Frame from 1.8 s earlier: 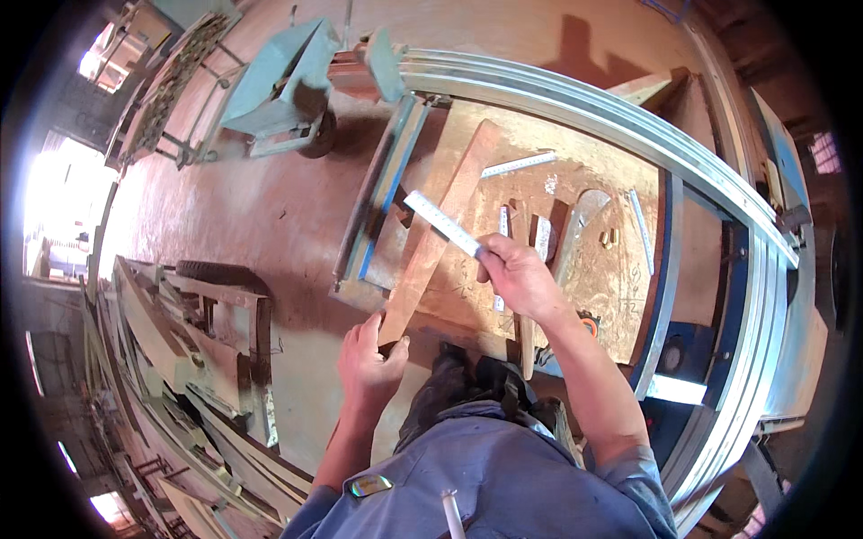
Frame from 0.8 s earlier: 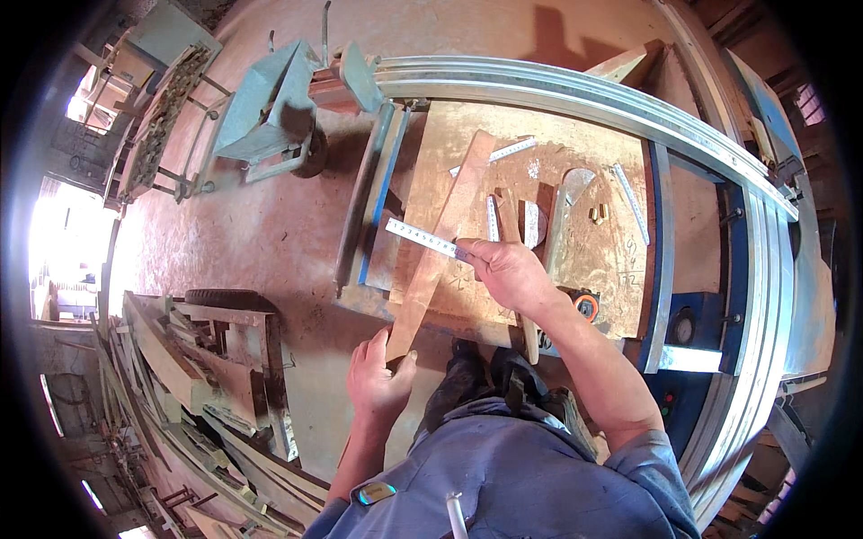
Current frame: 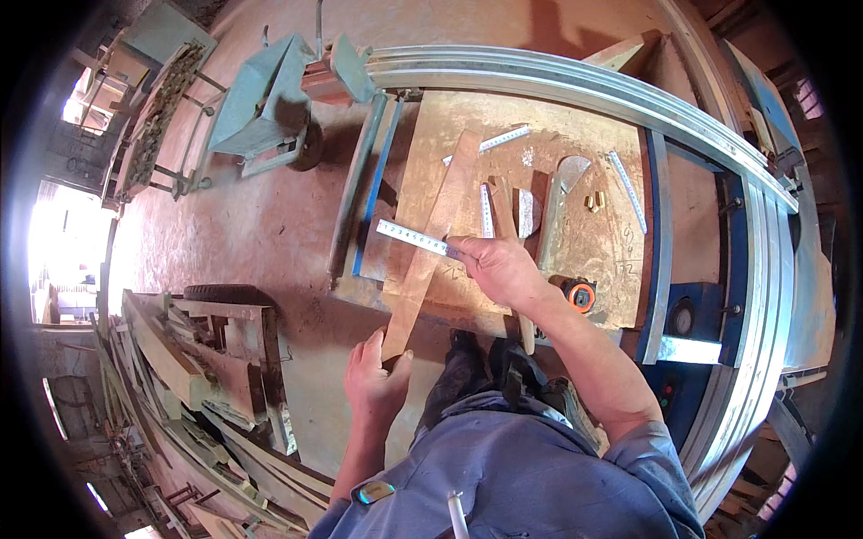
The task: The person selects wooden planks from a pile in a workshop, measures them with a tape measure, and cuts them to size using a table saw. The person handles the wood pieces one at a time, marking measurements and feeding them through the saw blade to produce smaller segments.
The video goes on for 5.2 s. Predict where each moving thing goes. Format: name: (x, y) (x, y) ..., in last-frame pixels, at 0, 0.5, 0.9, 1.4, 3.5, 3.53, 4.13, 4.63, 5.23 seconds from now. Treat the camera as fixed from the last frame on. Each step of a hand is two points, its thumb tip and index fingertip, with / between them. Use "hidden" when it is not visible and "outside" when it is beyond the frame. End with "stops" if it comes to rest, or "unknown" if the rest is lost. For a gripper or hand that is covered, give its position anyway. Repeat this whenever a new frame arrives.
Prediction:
long reddish wooden plank: (430, 243) (428, 249) (425, 253) (403, 282) (414, 278) (413, 277) (391, 273) (321, 203) (368, 230)
white ruler: (421, 240) (420, 248) (417, 249) (431, 236) (446, 218) (453, 207) (462, 230) stops
left hand: (405, 356)/(385, 330) (406, 361)/(385, 336) (406, 361)/(385, 339) (393, 359)/(398, 342) (401, 360)/(408, 345) (400, 359)/(408, 344) (392, 349)/(380, 328) (341, 253)/(335, 231) (372, 243)/(380, 236)
right hand: (460, 255)/(448, 245) (456, 262)/(446, 253) (455, 261)/(446, 251) (465, 256)/(453, 250) (470, 243)/(465, 242) (475, 236)/(471, 238) (477, 246)/(484, 228) (408, 333)/(417, 300) (450, 328)/(447, 327)

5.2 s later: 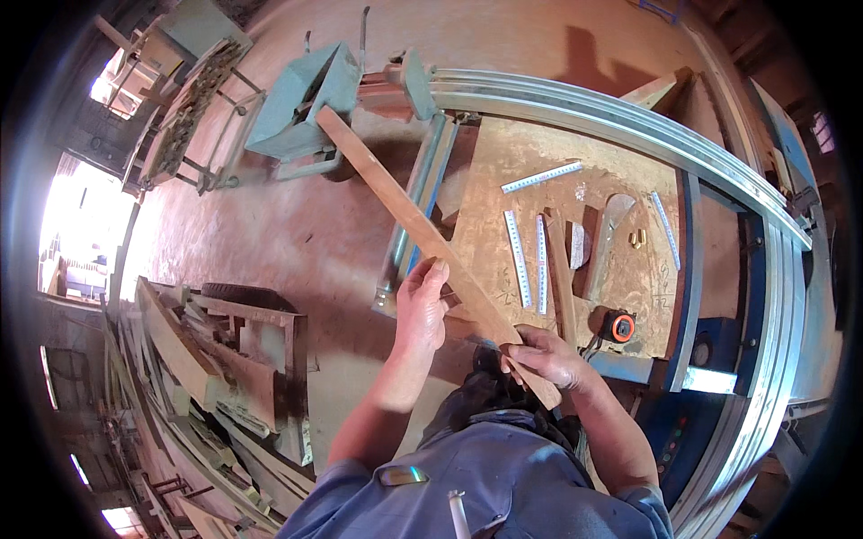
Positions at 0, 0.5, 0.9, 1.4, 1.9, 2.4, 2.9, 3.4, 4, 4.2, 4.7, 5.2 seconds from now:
long reddish wooden plank: (434, 249) (453, 239) (505, 272) (661, 363) (721, 369) (740, 361) (747, 334) (749, 347) (775, 318) (781, 325) (823, 336) hidden
sliding saw carriage with aluminium fence: (678, 260) (678, 260) (678, 260) (678, 260) (678, 260) (678, 260) (699, 255) (728, 277) (766, 300) (783, 295) stops
left hand: (441, 263)/(445, 256) (418, 243)/(417, 234) (437, 241)/(442, 188) (540, 336)/(548, 306) (655, 389)/(648, 359) (684, 368)/(669, 381) (705, 338)/(687, 367) (715, 360)/(694, 375) (747, 330)/(745, 315) (757, 340)/(752, 328) (825, 320)/(818, 347) unknown
right hand: (507, 350)/(500, 349) (537, 362)/(541, 346) (596, 390)/(618, 364) (706, 395)/(726, 375) (702, 436)/(713, 430) (708, 412)/(712, 403) (689, 372)/(699, 363) (685, 370)/(693, 364) (690, 378)/(691, 362) (687, 378)/(689, 362) stops

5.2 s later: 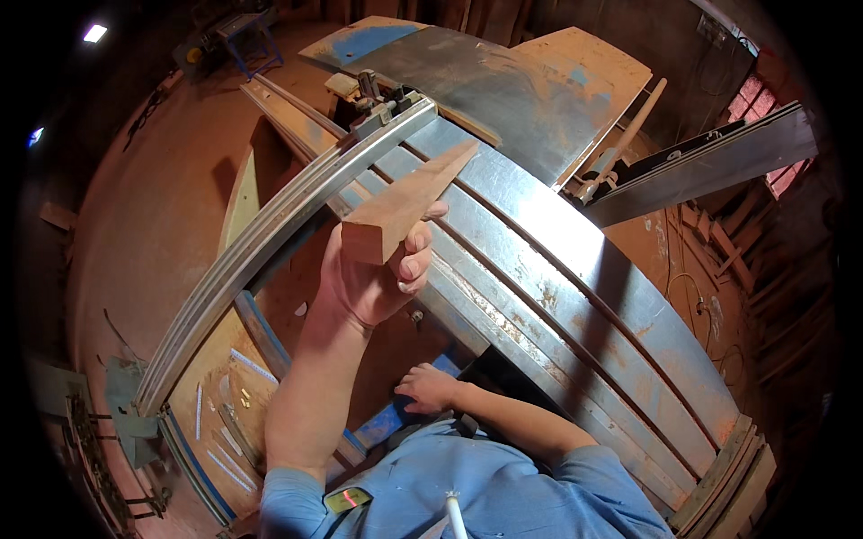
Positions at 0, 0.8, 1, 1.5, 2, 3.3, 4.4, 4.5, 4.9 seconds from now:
long reddish wooden plank: (411, 199) (428, 261) (433, 266) (437, 281) (369, 310) (218, 471) outside outside outside
sliding saw carriage with aluminium fence: (274, 348) (274, 348) (285, 344) (288, 346) (273, 371) (290, 361) stops
left hand: (377, 195)/(439, 205) (385, 309)/(420, 323) (396, 343)/(409, 350) (412, 389)/(406, 378) (370, 442)/(344, 425) outside outside outside outside
right hand: (409, 411)/(400, 393) (408, 412)/(399, 395) (410, 412)/(405, 398) (408, 405)/(399, 395) (413, 400)/(404, 384) (410, 380)/(410, 354) (408, 372)/(408, 347) stops

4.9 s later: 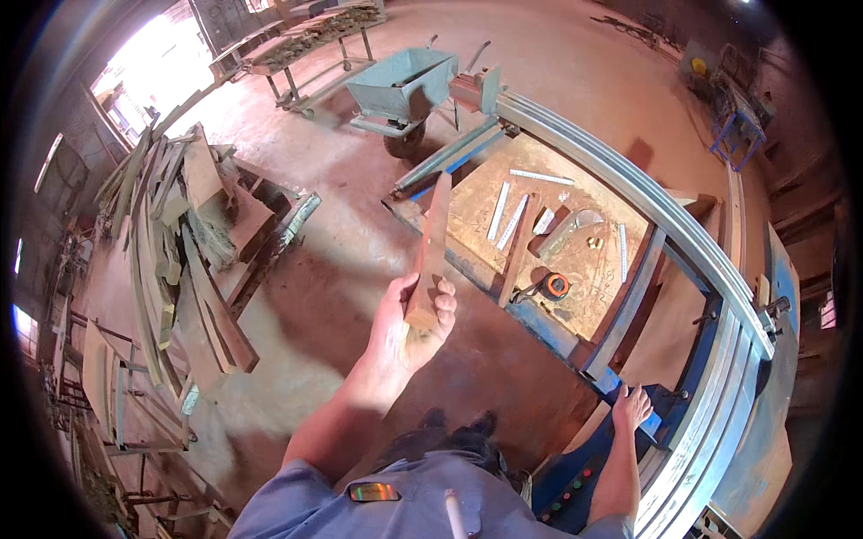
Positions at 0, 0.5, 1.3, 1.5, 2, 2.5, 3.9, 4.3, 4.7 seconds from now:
long reddish wooden plank: (431, 249) (440, 240) (442, 231) (449, 254) (458, 269) (457, 279) (635, 288) (644, 297) (641, 328)
left hand: (417, 273)/(437, 274) (427, 249)/(457, 249) (428, 239)/(467, 247) (432, 278)/(464, 292) (464, 340)/(466, 342) (457, 347)/(453, 335) (555, 425)/(559, 377) (591, 331)/(600, 291) (602, 296)/(620, 282)
right hand: (624, 389)/(640, 385) (622, 386)/(638, 384) (622, 385)/(637, 383) (622, 384)/(637, 382) (622, 386)/(638, 385) (623, 386)/(638, 384) (597, 333)/(599, 322) (625, 382)/(640, 363) (662, 395)/(682, 373)

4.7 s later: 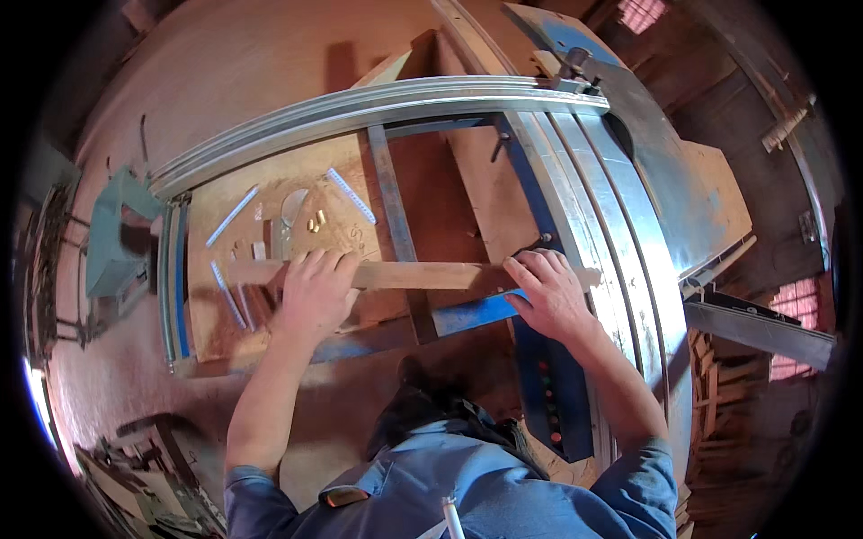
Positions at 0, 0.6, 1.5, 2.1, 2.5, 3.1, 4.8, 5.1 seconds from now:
long reddish wooden plank: (418, 275) (480, 242) (559, 152) (559, 133) (568, 131) (573, 127) (572, 118) (570, 117)
sliding saw carriage with aluminium fence: (395, 216) (379, 206) (379, 198) (366, 198) (366, 198) (366, 198) (377, 179) (373, 176)
left hand: (351, 289)/(352, 261) (421, 303)/(422, 325) (531, 162)/(522, 149) (550, 141)/(544, 133) (553, 131)/(552, 129) (544, 126)/(544, 123) (538, 123)/(529, 98) (535, 122)/(527, 96)
right hand: (513, 297)/(510, 263) (471, 304)/(487, 292) (493, 328)/(489, 295) (510, 331)/(502, 302) (512, 328)/(506, 300) (509, 331)/(503, 302) (486, 332)/(482, 308) (485, 330)/(481, 306)

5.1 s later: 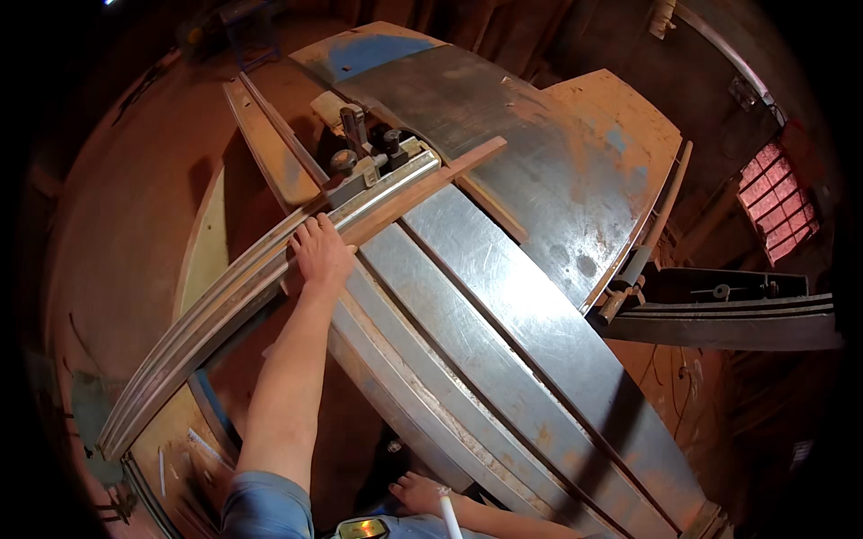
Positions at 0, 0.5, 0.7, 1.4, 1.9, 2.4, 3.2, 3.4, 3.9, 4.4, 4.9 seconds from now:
long reddish wooden plank: (398, 206) (372, 221) (376, 218) (358, 230) (356, 221) (334, 384) outside outside outside outside outside
short reddish wooden offcut: hidden (474, 156) (474, 156) (518, 188) (574, 328) (537, 452) outside outside hidden hidden hidden
sliding saw carriage with aluminium fence: (222, 418) (223, 409) (223, 402) (219, 411) (225, 421) (253, 456) (253, 456) (253, 456) (253, 456) (253, 456) (260, 461)
left hand: (351, 248)/(321, 219) (341, 250)/(337, 221) (340, 246)/(341, 233) (345, 253)/(343, 238) (333, 256)/(326, 248) (328, 437)/(330, 439) outside outside outside outside unknown
right hand: (401, 512)/(391, 487) (499, 371)/(494, 359) (545, 222)/(546, 209) (559, 208)/(561, 199) (596, 341)/(575, 352) (543, 431)/(529, 436) outside outside unknown

